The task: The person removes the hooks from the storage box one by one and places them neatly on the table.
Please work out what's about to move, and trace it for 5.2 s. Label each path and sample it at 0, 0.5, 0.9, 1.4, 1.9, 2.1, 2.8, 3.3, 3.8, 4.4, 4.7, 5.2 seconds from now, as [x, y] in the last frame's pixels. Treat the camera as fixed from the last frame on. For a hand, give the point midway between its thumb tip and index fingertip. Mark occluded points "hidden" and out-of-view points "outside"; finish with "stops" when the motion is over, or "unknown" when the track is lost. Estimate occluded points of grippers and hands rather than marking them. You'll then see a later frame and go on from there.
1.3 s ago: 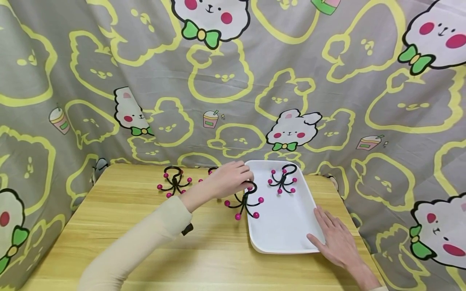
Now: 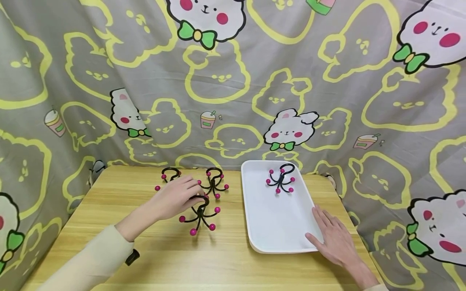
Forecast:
black multi-prong hook with pink ball tips: [199, 215] [181, 220] [168, 221] [162, 223] stops
left hand: [202, 201] [182, 204] [167, 206] [160, 209] [157, 210] [158, 209] [169, 203] [188, 200] [210, 198] [239, 196] [252, 193] [268, 185]

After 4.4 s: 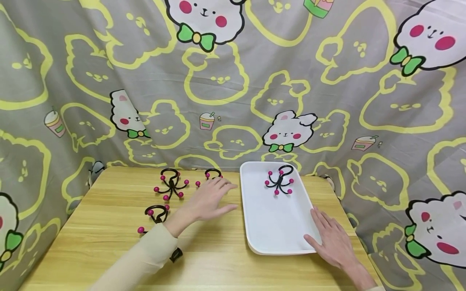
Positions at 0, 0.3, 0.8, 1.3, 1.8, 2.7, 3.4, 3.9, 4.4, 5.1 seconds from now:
left hand: [238, 197] [250, 194] [266, 186] [276, 180] [283, 174] [288, 167] [291, 168] [291, 170] [290, 172] [287, 168]

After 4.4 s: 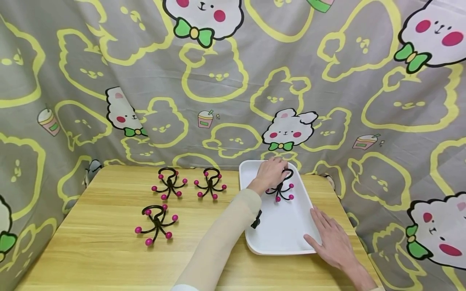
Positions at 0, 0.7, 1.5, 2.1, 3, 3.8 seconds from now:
black multi-prong hook with pink ball tips: [280, 186] [278, 184] [274, 187] [265, 195] [236, 205] hidden
left hand: [290, 171] [287, 168] [285, 170] [273, 177] [241, 189] unknown

